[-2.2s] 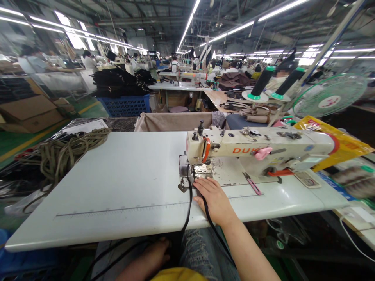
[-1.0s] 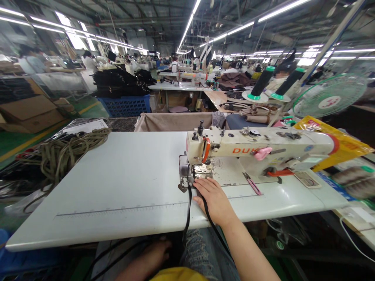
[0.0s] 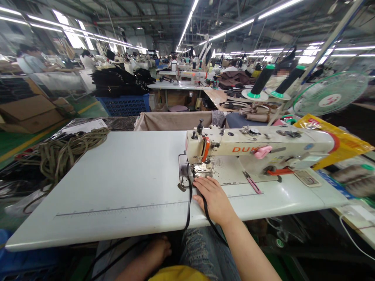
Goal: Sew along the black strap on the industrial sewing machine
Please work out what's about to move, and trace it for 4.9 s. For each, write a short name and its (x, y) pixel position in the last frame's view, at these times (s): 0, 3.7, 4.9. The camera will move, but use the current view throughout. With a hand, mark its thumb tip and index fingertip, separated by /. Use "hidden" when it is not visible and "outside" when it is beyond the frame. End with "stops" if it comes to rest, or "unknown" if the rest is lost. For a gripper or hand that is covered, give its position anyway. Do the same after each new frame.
left hand: (169, 253)/(167, 258) (181, 243)/(181, 225) (171, 255)/(175, 233)

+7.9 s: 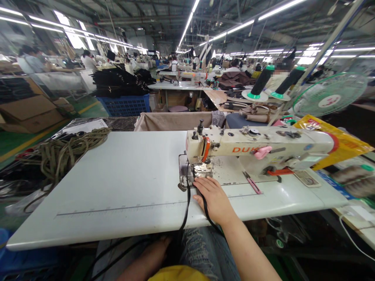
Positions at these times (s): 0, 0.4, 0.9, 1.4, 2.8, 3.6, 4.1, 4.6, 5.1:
left hand: (170, 258)/(176, 237) (182, 240)/(186, 236) (180, 250)/(186, 230) (178, 245)/(173, 251) (172, 260)/(177, 237) (170, 258)/(172, 250) (183, 243)/(187, 235) (175, 244)/(174, 249) (173, 253)/(175, 231)

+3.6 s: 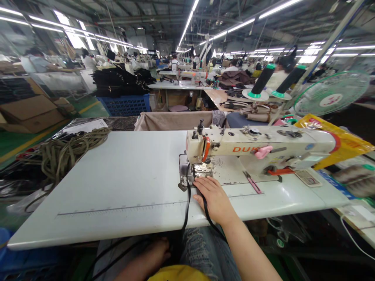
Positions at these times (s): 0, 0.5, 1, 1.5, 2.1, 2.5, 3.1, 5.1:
left hand: (171, 257)/(173, 250) (184, 243)/(188, 234) (175, 244)/(174, 248) (173, 253)/(175, 230) (181, 241)/(179, 247) unknown

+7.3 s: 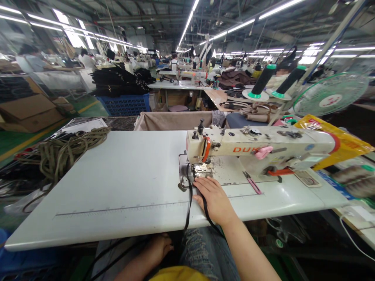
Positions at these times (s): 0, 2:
left hand: (174, 249)/(168, 255) (174, 251)/(176, 227)

